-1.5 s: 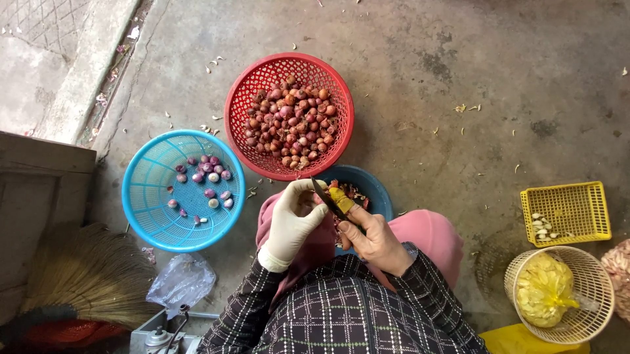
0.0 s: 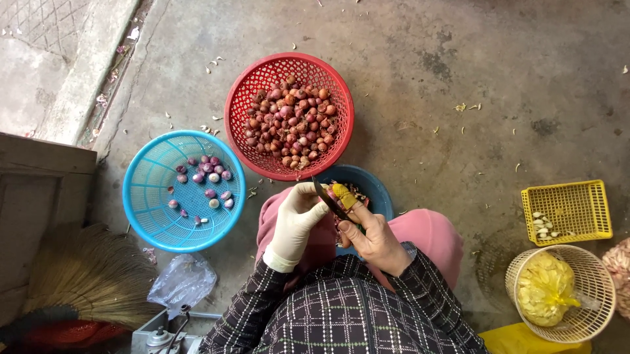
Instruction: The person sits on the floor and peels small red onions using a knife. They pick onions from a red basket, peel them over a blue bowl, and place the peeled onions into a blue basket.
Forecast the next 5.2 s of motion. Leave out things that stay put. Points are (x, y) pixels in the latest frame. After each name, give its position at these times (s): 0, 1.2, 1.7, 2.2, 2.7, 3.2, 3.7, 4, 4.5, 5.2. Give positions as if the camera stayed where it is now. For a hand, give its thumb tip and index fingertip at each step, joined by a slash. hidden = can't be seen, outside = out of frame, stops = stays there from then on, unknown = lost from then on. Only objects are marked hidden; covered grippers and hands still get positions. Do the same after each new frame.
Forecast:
small knife: (335, 207) (341, 202) (340, 202) (334, 213) (330, 208) (334, 205) (338, 199) (342, 202) (350, 196) (337, 202)
right hand: (339, 221)/(335, 194) (354, 218)/(340, 196) (349, 217)/(337, 198) (340, 226)/(335, 197) (341, 225)/(335, 198) (339, 221)/(336, 195) (344, 214)/(341, 197) (353, 214)/(346, 189) (360, 215)/(350, 204) (352, 222)/(340, 201)

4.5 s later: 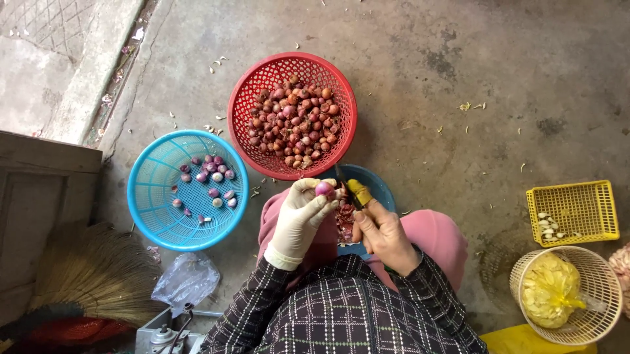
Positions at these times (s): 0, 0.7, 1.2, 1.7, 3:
small knife: (350, 195) (338, 201) (350, 201) (347, 200) (337, 205)
small red onion: (325, 190) (327, 199) (269, 193) (222, 188) (222, 188)
small red onion: hidden hidden hidden (276, 146) (324, 196)
left hand: (324, 197)/(316, 184) (333, 209)/(322, 190) (234, 169)/(236, 172) (281, 154)/(278, 150) (335, 208)/(327, 185)
right hand: (360, 214)/(350, 203) (352, 221)/(340, 200) (367, 226)/(353, 217) (356, 226)/(354, 204) (348, 219)/(341, 196)

